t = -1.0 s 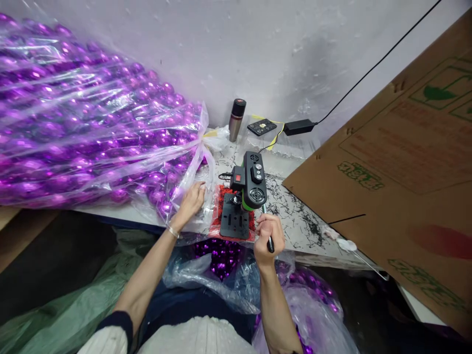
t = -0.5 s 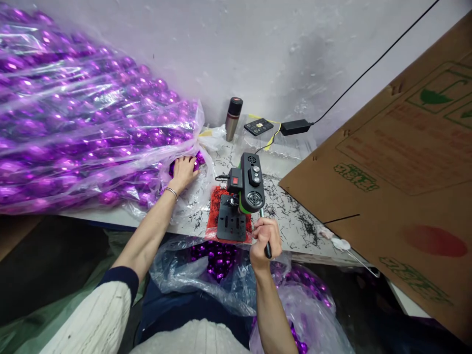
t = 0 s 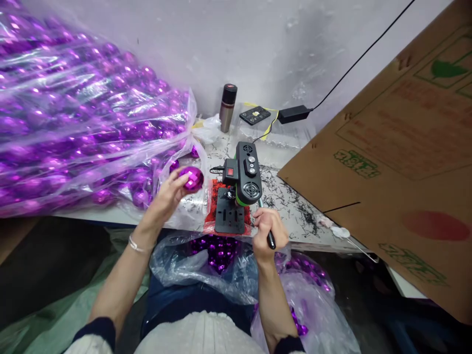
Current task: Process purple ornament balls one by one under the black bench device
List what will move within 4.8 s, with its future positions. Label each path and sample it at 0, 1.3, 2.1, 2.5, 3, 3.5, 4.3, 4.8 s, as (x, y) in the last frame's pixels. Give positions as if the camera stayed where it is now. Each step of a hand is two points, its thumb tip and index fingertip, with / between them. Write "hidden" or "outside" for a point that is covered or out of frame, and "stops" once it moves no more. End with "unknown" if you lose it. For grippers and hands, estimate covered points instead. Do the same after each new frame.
purple ornament ball: (192, 179) (232, 212) (233, 211) (233, 209) hidden hidden hidden hidden
purple ornament ball: hidden (175, 166) (175, 166) (175, 166) (175, 166) (181, 164) (219, 211) (229, 207)
black-handled press lever: (271, 239) (261, 242) (260, 243) (258, 241) (267, 240) (265, 241) (273, 237) (270, 239)
left hand: (190, 172)/(192, 170) (235, 217)/(230, 203) (236, 217)/(230, 203) (237, 215)/(232, 202) (204, 204)/(209, 195) (186, 169)/(180, 158) (223, 210)/(217, 203) (234, 214)/(226, 199)
right hand: (264, 214)/(253, 227) (258, 223)/(246, 229) (258, 227)/(247, 232) (259, 225)/(247, 232) (264, 218)/(251, 229) (262, 219)/(249, 229) (267, 212)/(255, 227) (262, 216)/(251, 227)

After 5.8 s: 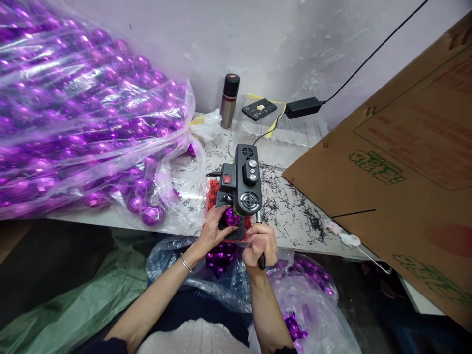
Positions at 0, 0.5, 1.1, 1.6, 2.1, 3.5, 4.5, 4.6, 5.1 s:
purple ornament ball: hidden hidden hidden hidden hidden (216, 218) (233, 216) stops
black-handled press lever: (261, 260) (261, 260) (261, 258) (276, 260) (264, 258) (272, 259) (269, 260) (269, 260) (261, 260)
left hand: (236, 226)/(230, 207) (236, 225)/(231, 208) (237, 225)/(232, 207) (233, 232)/(232, 213) (198, 226)/(210, 214) (225, 220)/(218, 207) (236, 221)/(231, 206) stops
right hand: (259, 239)/(245, 243) (260, 241)/(245, 244) (259, 240)/(246, 242) (269, 230)/(255, 244) (261, 234)/(248, 244) (264, 229)/(251, 243) (260, 233)/(247, 242) (260, 234)/(248, 242) (259, 240)/(245, 244)

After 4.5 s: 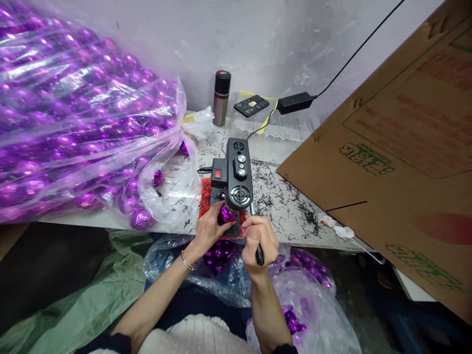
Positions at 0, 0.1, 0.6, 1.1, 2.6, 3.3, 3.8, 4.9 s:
purple ornament ball: (157, 178) (157, 178) (157, 178) (157, 178) (178, 181) (207, 220) (210, 211) (227, 213)
black-handled press lever: (260, 254) (260, 254) (253, 255) (251, 254) (256, 254) (267, 248) (270, 245) (260, 253)
left hand: (231, 218)/(226, 203) (231, 218)/(225, 204) (233, 219)/(225, 205) (233, 219)/(225, 203) (180, 177)/(180, 172) (209, 222)/(212, 207) (209, 206)/(212, 205) (230, 221)/(222, 205)
right hand: (251, 228)/(239, 237) (251, 229)/(240, 237) (251, 235)/(238, 239) (252, 236)/(238, 238) (252, 230)/(240, 239) (262, 218)/(247, 236) (260, 215)/(247, 235) (254, 227)/(240, 237)

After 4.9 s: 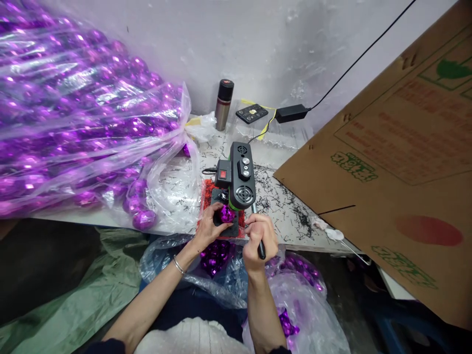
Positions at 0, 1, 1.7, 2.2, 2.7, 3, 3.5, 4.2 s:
purple ornament ball: (187, 149) (187, 149) (187, 149) (189, 148) (183, 170) (211, 214) (222, 209) (226, 212)
black-handled press lever: (261, 249) (247, 249) (257, 250) (257, 250) (262, 248) (271, 243) (266, 244) (265, 246)
left hand: (229, 222)/(221, 206) (230, 221)/(223, 206) (190, 175)/(192, 167) (195, 154)/(189, 143) (183, 169)/(184, 162) (210, 213)/(208, 205) (225, 216)/(219, 201) (230, 220)/(225, 203)
right hand: (256, 225)/(242, 234) (250, 233)/(237, 236) (254, 227)/(243, 237) (254, 228)/(241, 235) (259, 223)/(244, 235) (265, 214)/(250, 232) (262, 218)/(248, 234) (260, 220)/(246, 233)

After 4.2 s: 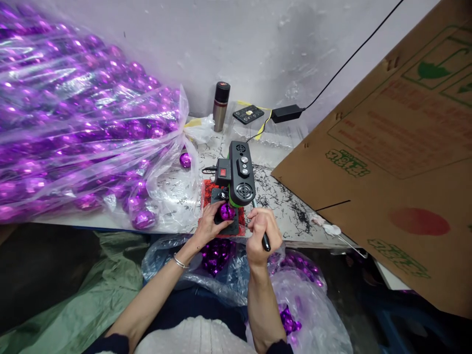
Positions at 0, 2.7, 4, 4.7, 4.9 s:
purple ornament ball: (186, 160) (185, 163) (217, 221) (224, 208) (227, 207)
left hand: (230, 219)/(225, 202) (184, 161)/(183, 157) (217, 213)/(212, 205) (225, 214)/(216, 199) (227, 216)/(219, 200)

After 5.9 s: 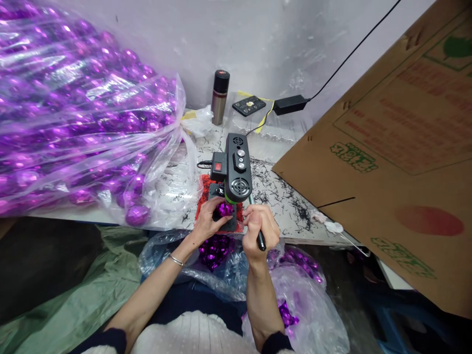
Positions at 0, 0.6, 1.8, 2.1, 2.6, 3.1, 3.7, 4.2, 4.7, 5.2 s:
purple ornament ball: hidden hidden hidden hidden hidden hidden (169, 160) (200, 209) (219, 204) (223, 209)
black-handled press lever: (260, 240) (251, 243) (262, 239) (254, 243) (255, 243) (254, 243) (253, 242) (263, 237) (260, 239) (258, 239)
large clear bag of purple ornaments: (80, 118) (80, 118) (80, 118) (80, 118) (30, 104) (21, 110) (25, 116) stops
left hand: (230, 215)/(224, 200) (230, 216)/(226, 201) (227, 217)/(225, 202) (206, 221)/(208, 209) (150, 157)/(151, 146) (152, 159)/(158, 150) (180, 162)/(172, 149) (205, 209)/(203, 197) (223, 213)/(219, 195) (228, 217)/(223, 199)
right hand: (253, 214)/(242, 225) (248, 224)/(236, 229) (256, 215)/(242, 226) (252, 219)/(239, 230) (250, 221)/(239, 229) (251, 222)/(239, 229) (251, 220)/(238, 229) (256, 212)/(243, 226) (254, 214)/(241, 226) (253, 216)/(241, 227)

